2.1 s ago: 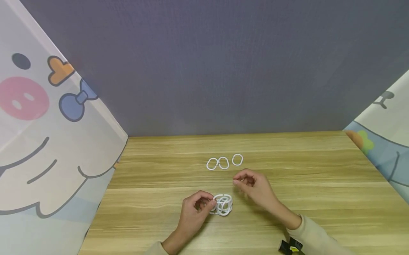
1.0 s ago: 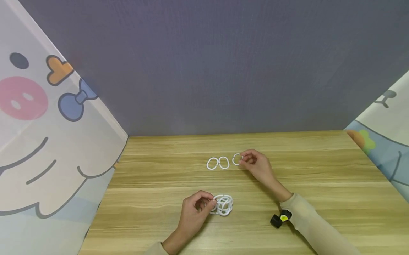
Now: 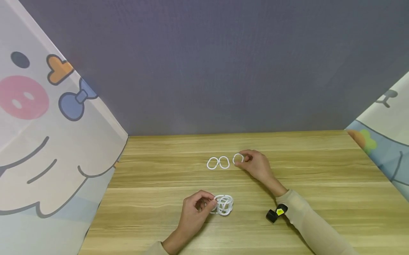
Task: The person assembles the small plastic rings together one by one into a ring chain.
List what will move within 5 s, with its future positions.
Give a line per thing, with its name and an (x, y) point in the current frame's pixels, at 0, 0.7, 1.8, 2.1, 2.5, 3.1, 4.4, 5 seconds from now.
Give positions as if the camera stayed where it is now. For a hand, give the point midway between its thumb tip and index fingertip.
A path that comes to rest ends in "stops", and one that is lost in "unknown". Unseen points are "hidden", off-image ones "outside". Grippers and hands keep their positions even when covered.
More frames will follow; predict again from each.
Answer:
white plastic ring: (238, 159) (240, 162) (240, 166) (239, 172) (238, 180) (233, 189) (231, 194) (234, 187)
right hand: (238, 161) (240, 163) (244, 165) (242, 170) (242, 178) (236, 189) (234, 191) (238, 190)

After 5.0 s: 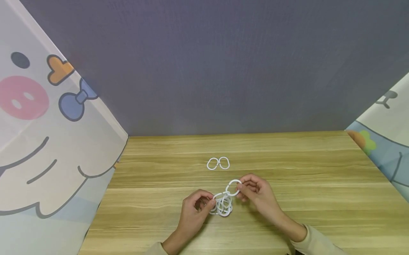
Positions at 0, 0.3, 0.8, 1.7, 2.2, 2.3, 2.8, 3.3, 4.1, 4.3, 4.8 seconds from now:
white plastic ring: (234, 188) (233, 186) (232, 186) (225, 194) (223, 198) stops
right hand: (238, 190) (239, 190) (239, 194) (231, 205) (228, 208) (227, 208) (231, 203) (234, 188) (234, 169) (234, 167) (231, 162)

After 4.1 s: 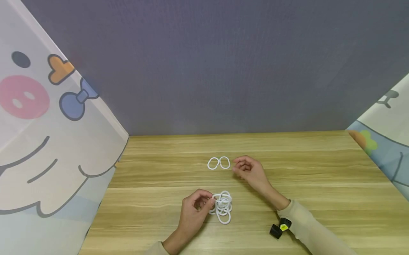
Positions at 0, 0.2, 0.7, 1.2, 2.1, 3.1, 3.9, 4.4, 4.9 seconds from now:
white plastic ring: (225, 163) (225, 163) (225, 163) (225, 163) (225, 163) (234, 159) (233, 162) (234, 170) (234, 176)
right hand: (234, 169) (235, 167) (232, 161) (227, 159) (224, 164) (235, 158) (236, 160) (237, 168) (237, 175)

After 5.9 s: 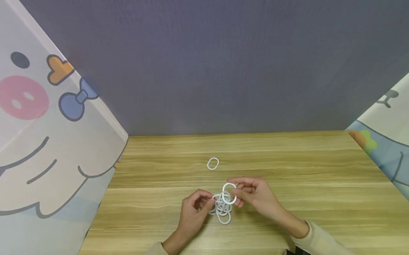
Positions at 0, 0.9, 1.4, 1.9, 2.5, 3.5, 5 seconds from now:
white plastic ring: (229, 193) (232, 190) (233, 188) (231, 187) (226, 189) (221, 196) (221, 198)
right hand: (230, 191) (233, 189) (238, 187) (239, 188) (235, 195) (229, 203) (220, 167)

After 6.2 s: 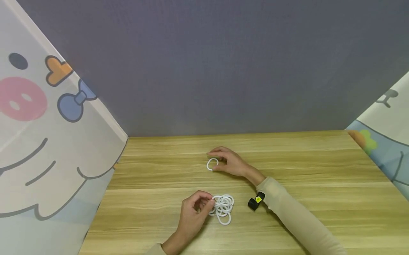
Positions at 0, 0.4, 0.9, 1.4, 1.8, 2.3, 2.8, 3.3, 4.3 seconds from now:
white plastic ring: (213, 164) (213, 165) (218, 167) (224, 169) (225, 170) (226, 171) (224, 170) (226, 170) (231, 177)
right hand: (210, 164) (211, 166) (217, 170) (219, 172) (220, 173) (223, 170) (224, 169) (226, 170) (231, 177)

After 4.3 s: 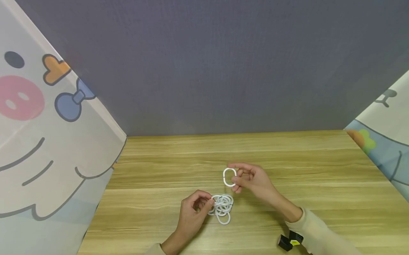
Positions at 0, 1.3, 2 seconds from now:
white plastic ring: (230, 177) (229, 193) (235, 193)
right hand: (231, 177) (229, 193) (236, 191)

